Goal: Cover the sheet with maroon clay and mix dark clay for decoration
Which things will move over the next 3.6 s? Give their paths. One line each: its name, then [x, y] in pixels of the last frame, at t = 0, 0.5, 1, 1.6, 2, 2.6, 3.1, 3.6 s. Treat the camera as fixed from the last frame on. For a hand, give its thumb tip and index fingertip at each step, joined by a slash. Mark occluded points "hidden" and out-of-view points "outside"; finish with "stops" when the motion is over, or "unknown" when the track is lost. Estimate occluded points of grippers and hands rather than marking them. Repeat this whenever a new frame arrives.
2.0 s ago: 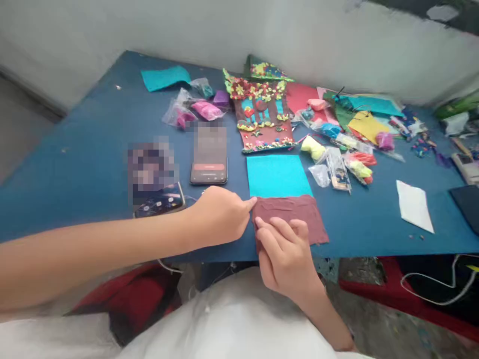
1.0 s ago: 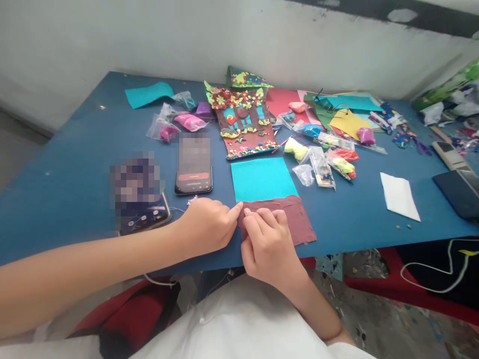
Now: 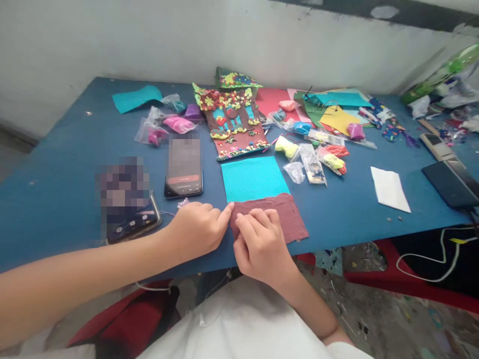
maroon clay layer: [270, 219] [270, 219] [269, 219] [270, 221] [270, 220] [270, 222] [269, 222] [262, 224]
left hand: [225, 216]/[230, 207] [225, 217]/[230, 207] [223, 216]/[231, 207] [232, 231]/[237, 221] [232, 229]/[236, 221] [234, 231]/[237, 219] [237, 232]/[245, 222] [236, 237]/[253, 221]
right hand: [242, 231]/[234, 235] [243, 229]/[234, 227] [245, 230]/[235, 234] [246, 224]/[237, 224] [248, 223]/[238, 218] [252, 224]/[239, 215] [246, 233]/[240, 217] [270, 227]/[263, 212]

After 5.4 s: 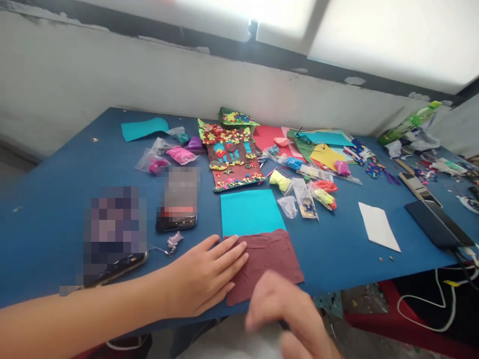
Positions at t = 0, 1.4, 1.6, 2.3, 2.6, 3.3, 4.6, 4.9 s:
left hand: [234, 281]/[248, 260] [233, 272]/[247, 254] [233, 274]/[249, 258] [231, 272]/[249, 256] [233, 275]/[250, 253] [235, 279]/[249, 252] stops

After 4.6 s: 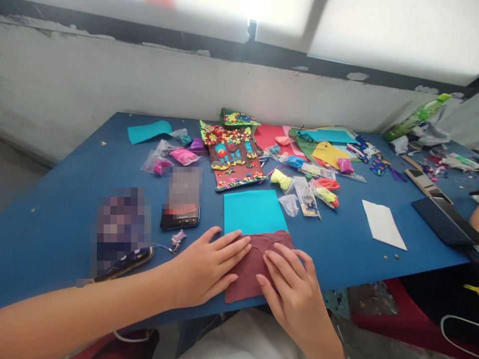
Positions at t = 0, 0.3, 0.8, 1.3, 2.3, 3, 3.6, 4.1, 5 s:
left hand: [238, 275]/[251, 249] [239, 274]/[251, 250] [238, 274]/[252, 247] [237, 274]/[251, 247] [237, 273]/[249, 245] [236, 272]/[250, 248] [237, 267]/[249, 248] [236, 268]/[247, 253] [238, 266]/[245, 261]
right hand: [263, 272]/[260, 259] [261, 271]/[259, 254] [270, 272]/[264, 253] [267, 267]/[260, 248] [260, 267]/[254, 245] [258, 268]/[251, 249] [259, 264]/[250, 250] [249, 274]/[246, 244] [252, 270]/[247, 248]

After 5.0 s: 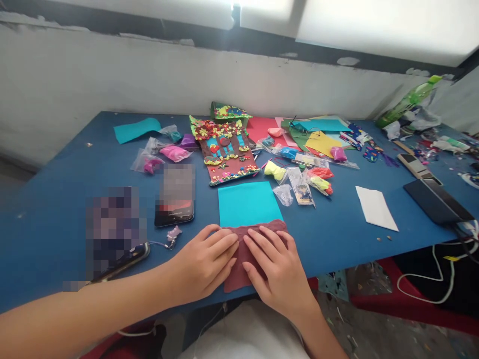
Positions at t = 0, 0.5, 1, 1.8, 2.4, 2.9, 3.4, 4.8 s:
left hand: [233, 257]/[241, 252] [236, 257]/[246, 239] [238, 257]/[245, 240] [238, 257]/[247, 236] [234, 259]/[238, 248] [230, 259]/[237, 250] [232, 261]/[239, 248] [234, 263]/[246, 247]

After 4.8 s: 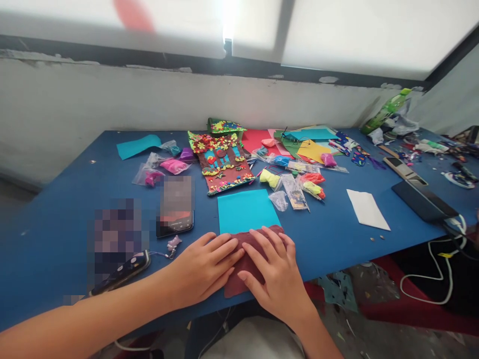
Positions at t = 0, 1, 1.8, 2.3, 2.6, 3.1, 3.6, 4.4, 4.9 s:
left hand: [234, 268]/[245, 252] [230, 264]/[238, 258] [232, 265]/[240, 254] [231, 264]/[241, 251] [232, 266]/[244, 249] [241, 269]/[246, 249] [238, 268]/[247, 248] [238, 276]/[253, 247] [238, 277]/[253, 247]
right hand: [245, 266]/[242, 245] [249, 264]/[238, 250] [244, 266]/[240, 248] [244, 264]/[237, 247] [246, 263]/[240, 246] [250, 258]/[243, 245] [261, 260]/[254, 242] stops

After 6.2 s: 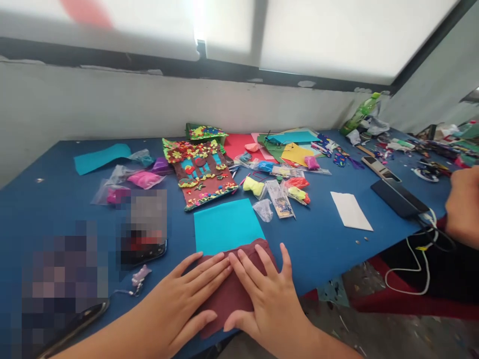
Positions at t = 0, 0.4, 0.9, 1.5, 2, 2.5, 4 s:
right hand: [220, 314]/[228, 258] [222, 298]/[234, 251] [232, 285]/[240, 245] [247, 271]/[247, 247] [247, 277]/[243, 259] [247, 276]/[242, 261] [247, 279]/[237, 270]

